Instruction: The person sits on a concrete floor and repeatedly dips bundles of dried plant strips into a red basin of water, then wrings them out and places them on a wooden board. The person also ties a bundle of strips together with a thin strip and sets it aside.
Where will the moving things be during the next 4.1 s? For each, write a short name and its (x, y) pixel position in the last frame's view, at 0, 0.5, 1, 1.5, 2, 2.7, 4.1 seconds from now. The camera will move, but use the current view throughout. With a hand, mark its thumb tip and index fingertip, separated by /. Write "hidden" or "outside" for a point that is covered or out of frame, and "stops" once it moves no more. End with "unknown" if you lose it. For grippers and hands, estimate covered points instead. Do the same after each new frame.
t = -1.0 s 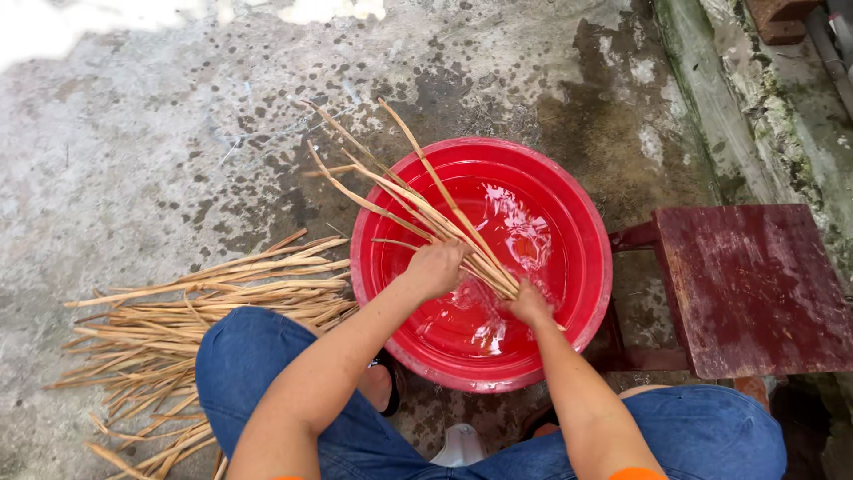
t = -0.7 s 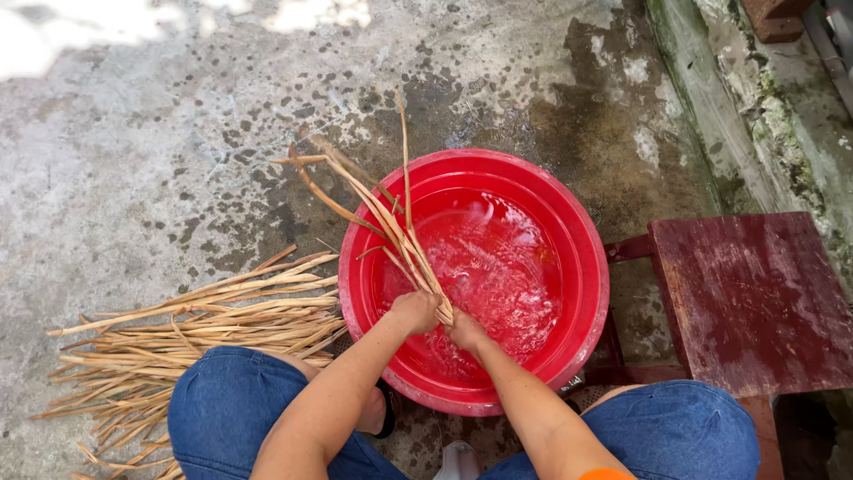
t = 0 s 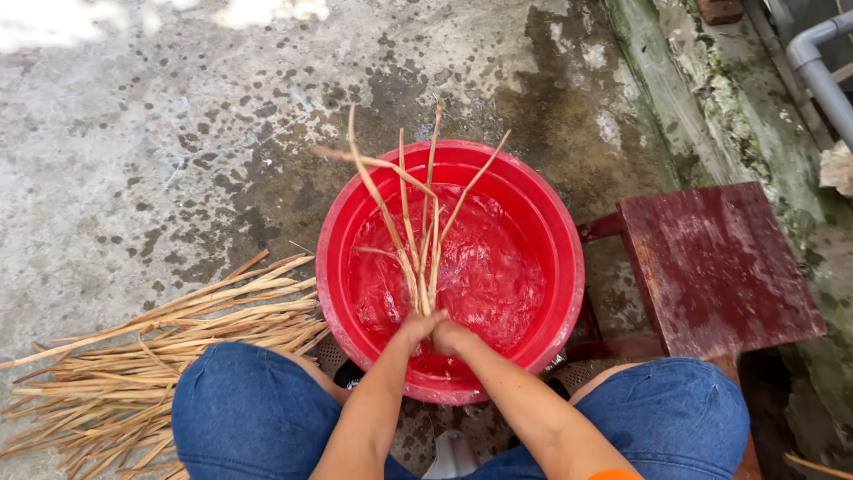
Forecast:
bundle of dried plant strips: (417, 260) (436, 260) (527, 211) (448, 252) (514, 201) (423, 264) (440, 200)
left hand: (448, 311)/(433, 313) (402, 206)/(408, 207) (447, 188)/(441, 191) (428, 165)/(431, 168) (340, 145)/(342, 164) (359, 144)/(367, 157) (483, 214)/(463, 205)
right hand: (425, 347)/(419, 335) (507, 336)/(514, 315) (562, 292)/(555, 276) (485, 328)/(481, 310) (589, 296)/(584, 268) (481, 349)/(486, 334) (502, 258)/(489, 252)

